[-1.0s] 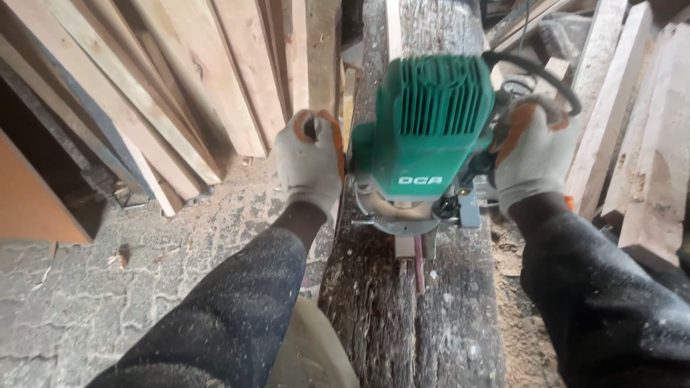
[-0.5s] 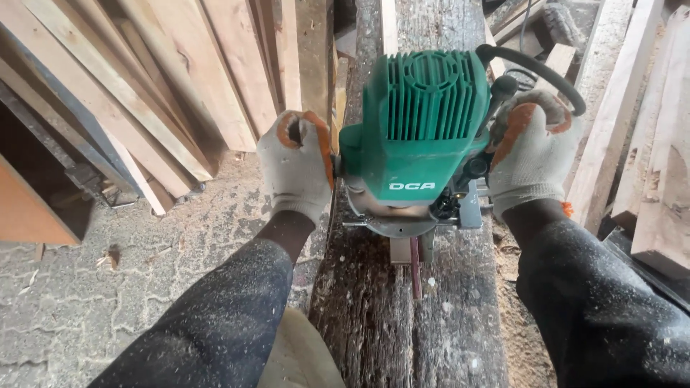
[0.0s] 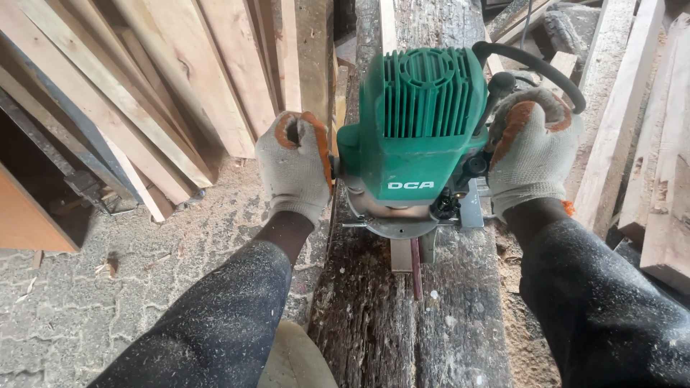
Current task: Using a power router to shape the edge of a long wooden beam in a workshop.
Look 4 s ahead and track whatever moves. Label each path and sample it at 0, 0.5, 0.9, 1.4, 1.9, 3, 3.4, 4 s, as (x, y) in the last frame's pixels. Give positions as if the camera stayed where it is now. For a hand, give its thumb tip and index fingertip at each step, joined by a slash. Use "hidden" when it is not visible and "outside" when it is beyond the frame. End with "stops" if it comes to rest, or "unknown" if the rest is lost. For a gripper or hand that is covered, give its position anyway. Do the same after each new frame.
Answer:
green DCA power router: (415, 142) (412, 127) (415, 113) (422, 97) (421, 121) (418, 127) (414, 115) (417, 107)
left hand: (304, 127)/(322, 141) (303, 116)/(321, 127) (308, 106)/(324, 121) (296, 84)/(311, 98) (293, 108)/(309, 125) (305, 109)/(320, 127) (305, 98)/(319, 117) (306, 91)/(315, 115)
right hand: (519, 118)/(503, 121) (510, 103)/(507, 105) (510, 94)/(502, 94) (532, 76)/(521, 69) (531, 99)/(520, 97) (518, 105)/(504, 101) (512, 96)/(498, 93) (517, 89)/(509, 90)

